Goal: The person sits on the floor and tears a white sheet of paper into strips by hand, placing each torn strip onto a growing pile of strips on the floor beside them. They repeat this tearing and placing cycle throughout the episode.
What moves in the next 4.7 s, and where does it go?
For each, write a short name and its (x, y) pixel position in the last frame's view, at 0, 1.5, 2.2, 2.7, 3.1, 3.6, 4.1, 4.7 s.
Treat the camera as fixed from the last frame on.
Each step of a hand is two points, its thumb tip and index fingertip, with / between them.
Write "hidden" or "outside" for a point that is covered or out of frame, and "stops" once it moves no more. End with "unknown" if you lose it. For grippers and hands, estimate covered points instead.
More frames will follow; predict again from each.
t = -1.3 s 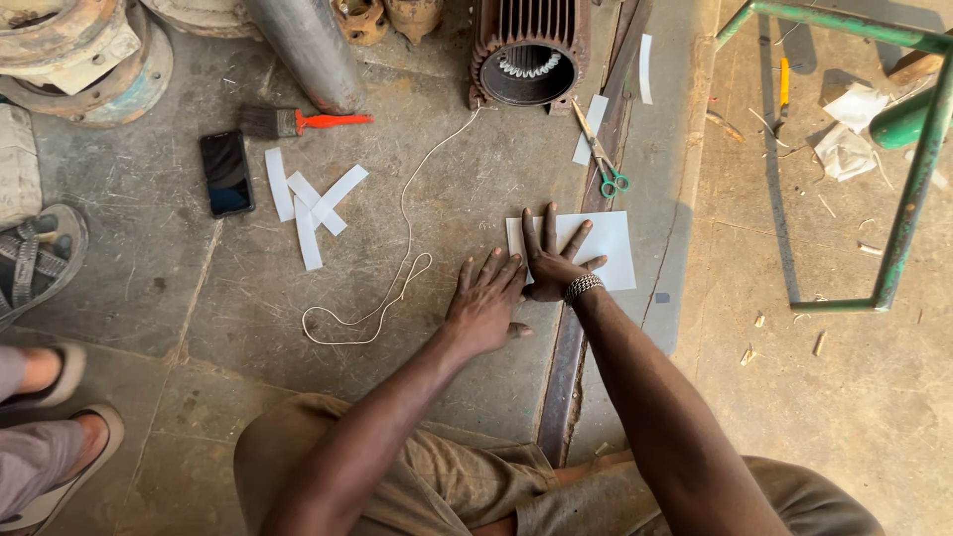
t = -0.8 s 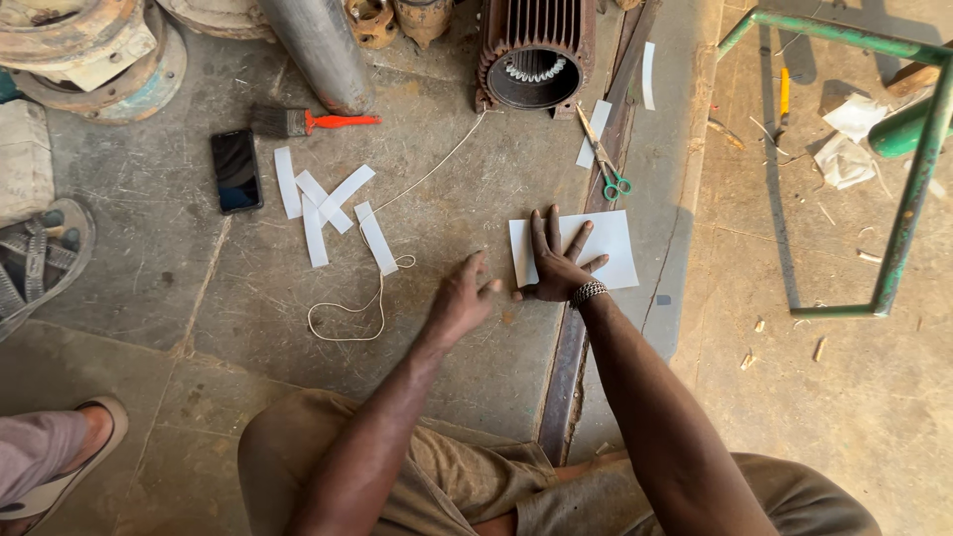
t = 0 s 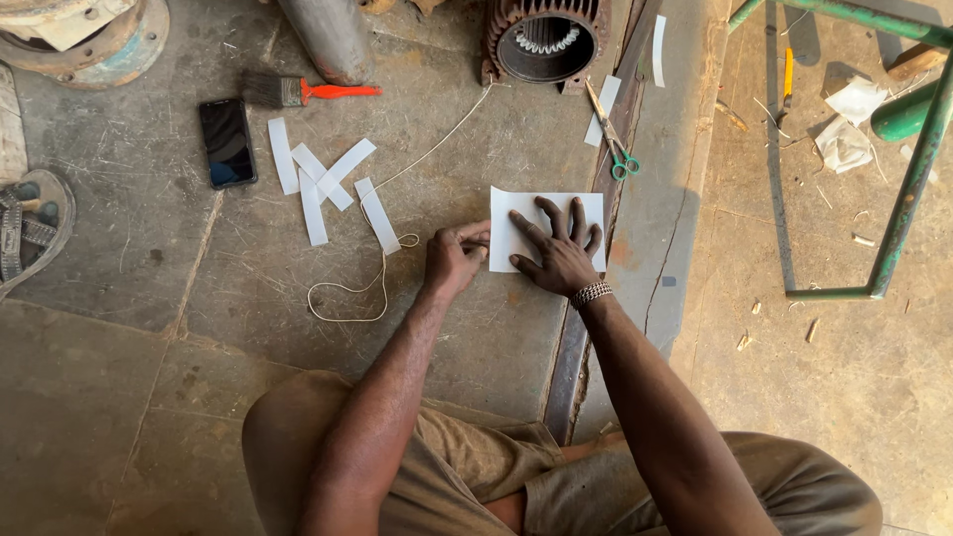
left hand: (487, 248)/(491, 218) (511, 257)/(510, 223) (508, 260)/(510, 225) (508, 260)/(510, 225) (509, 260)/(511, 226) (506, 261)/(482, 204) (501, 259)/(433, 193) (494, 243)/(435, 170)
right hand: (510, 264)/(514, 216) (505, 253)/(529, 194) stops

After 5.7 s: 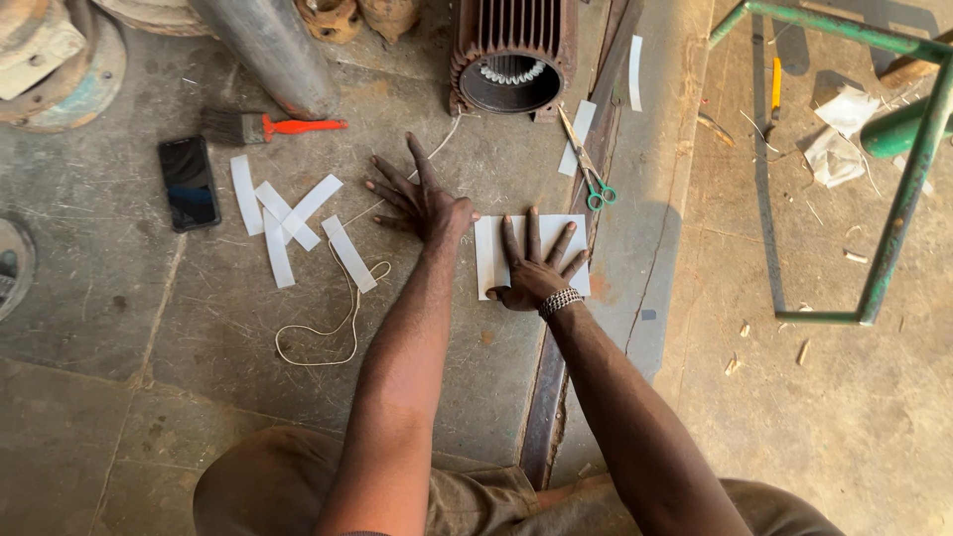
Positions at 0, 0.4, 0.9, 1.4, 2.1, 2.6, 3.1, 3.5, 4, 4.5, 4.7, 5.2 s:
white paper sheet: (533, 256) (529, 255) (528, 251) (531, 249) (527, 251) (552, 258) (552, 257) (550, 261) (552, 267) (553, 266) (552, 265) (545, 256)
thin white string: (353, 290) (353, 290) (353, 290) (379, 198) (433, 345) (440, 348) (434, 351) (411, 332) (446, 295) (296, 187) (345, 205) (345, 205)
white paper strip: hidden hidden hidden hidden hidden hidden hidden hidden hidden (503, 273) (503, 273) (375, 231)
left hand: (469, 208)/(400, 133) (471, 222)/(454, 130) (474, 271)/(453, 177) (388, 225)/(375, 184) (527, 336)/(489, 280) (539, 373)/(488, 313) (526, 370)/(487, 312) (479, 310)/(472, 309) (479, 295)/(457, 292) (269, 180)/(260, 193) (375, 260)/(337, 204) (409, 293)/(384, 242)
right hand: (487, 303)/(505, 220) (485, 302)/(501, 219) (480, 294)/(500, 214) (487, 294)/(505, 211) (495, 292)/(501, 244) (497, 268)/(541, 234) (501, 275)/(496, 235) (502, 307)/(501, 231) (499, 320)/(496, 238) (502, 318)/(495, 236) (501, 316)/(494, 234) (492, 314)/(513, 219)

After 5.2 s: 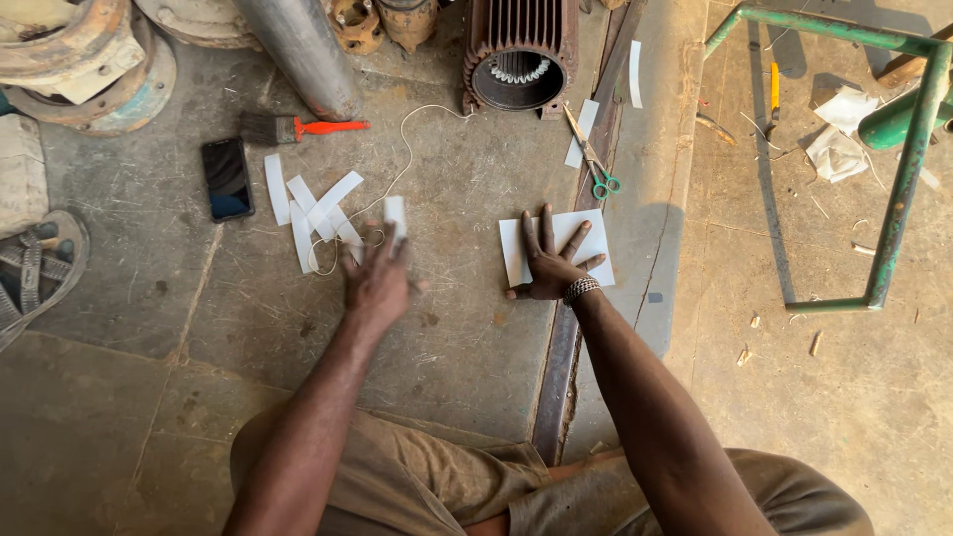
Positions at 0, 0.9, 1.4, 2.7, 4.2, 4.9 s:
white paper sheet: (555, 250) (525, 244) stops
white paper strip: (395, 226) (367, 224) stops
left hand: (426, 285)/(403, 237) (486, 270)/(474, 230) (489, 273)/(491, 227) (497, 282)/(498, 244) (489, 290)/(428, 220) (478, 268)/(417, 199)
right hand: (505, 306)/(524, 215) (501, 273)/(506, 226) (502, 279)/(499, 230) (497, 279)/(516, 214) (494, 294)/(515, 208) (494, 299)/(512, 214)

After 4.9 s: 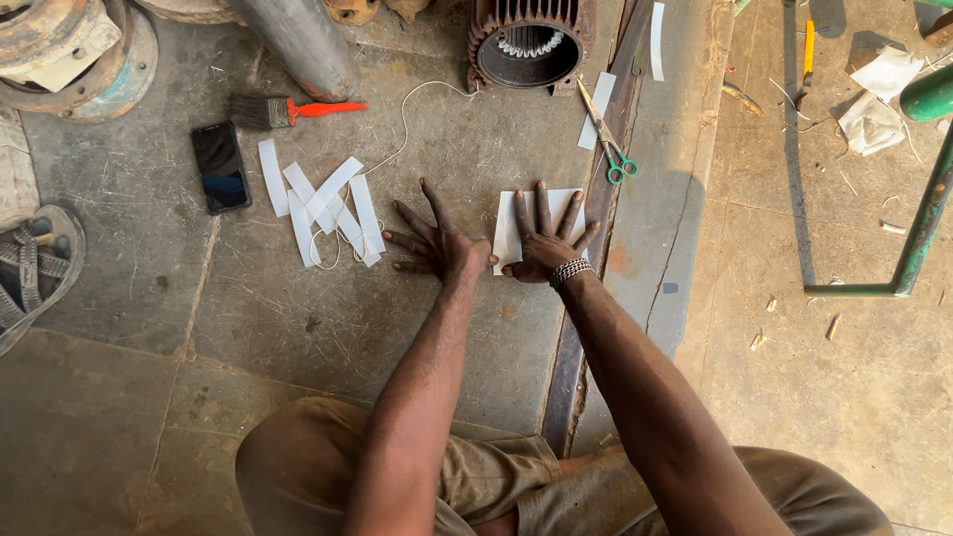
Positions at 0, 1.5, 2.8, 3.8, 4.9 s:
white paper sheet: (541, 231) (539, 231) (540, 228) (543, 227) (563, 236)
thin white string: (369, 171) (369, 171) (381, 153) (472, 302) (466, 278)
left hand: (484, 252)/(420, 181) (489, 197)/(467, 104) (399, 159)/(386, 135) (546, 327)/(507, 275) (499, 284)/(496, 277)
right hand: (501, 284)/(520, 194) (502, 281)/(516, 197) (502, 275)/(516, 191) (527, 236)/(524, 202) (518, 280)/(521, 202)

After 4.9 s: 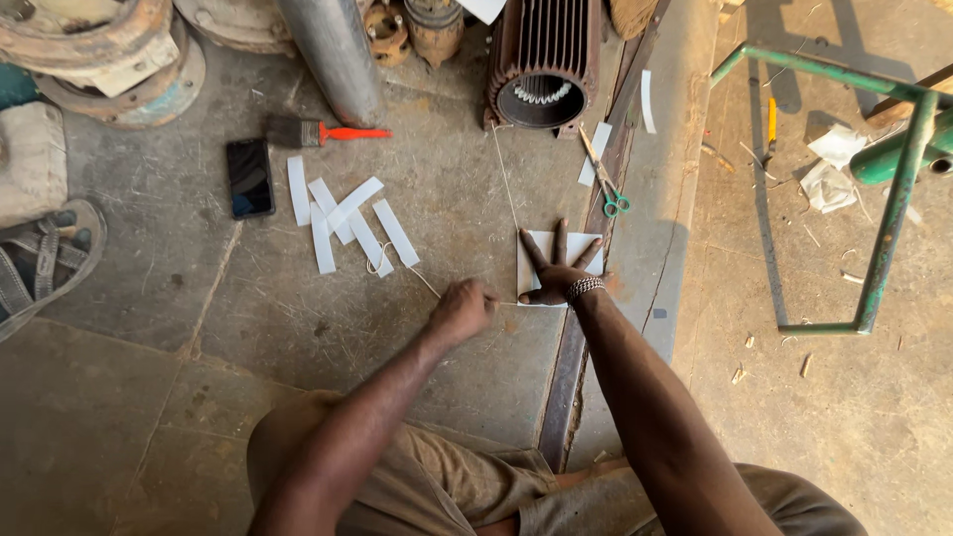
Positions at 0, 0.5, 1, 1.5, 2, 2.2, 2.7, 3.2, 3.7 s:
white paper sheet: (560, 268) (561, 273) (561, 273) (558, 269) (535, 269) (525, 266) (528, 265) (530, 262) (538, 258)
thin white string: (469, 301) (462, 269) (393, 180) stops
white paper strip: hidden hidden (523, 276) (390, 229) (398, 237) stops
left hand: (498, 310)/(495, 304) (471, 244)/(472, 258) (428, 266)/(432, 227) (433, 268)/(413, 227) (503, 277)/(496, 261) (494, 274)/(485, 260) (488, 274)/(483, 251) (489, 269)/(486, 247) (511, 289)/(514, 254)
right hand: (516, 307)/(522, 236) (518, 319)/(521, 240) (517, 316)/(519, 240) (512, 303)/(541, 227) (520, 283)/(529, 235) (510, 296)/(510, 245) (499, 301)/(512, 243) (505, 303)/(512, 242) (512, 305)/(518, 243)

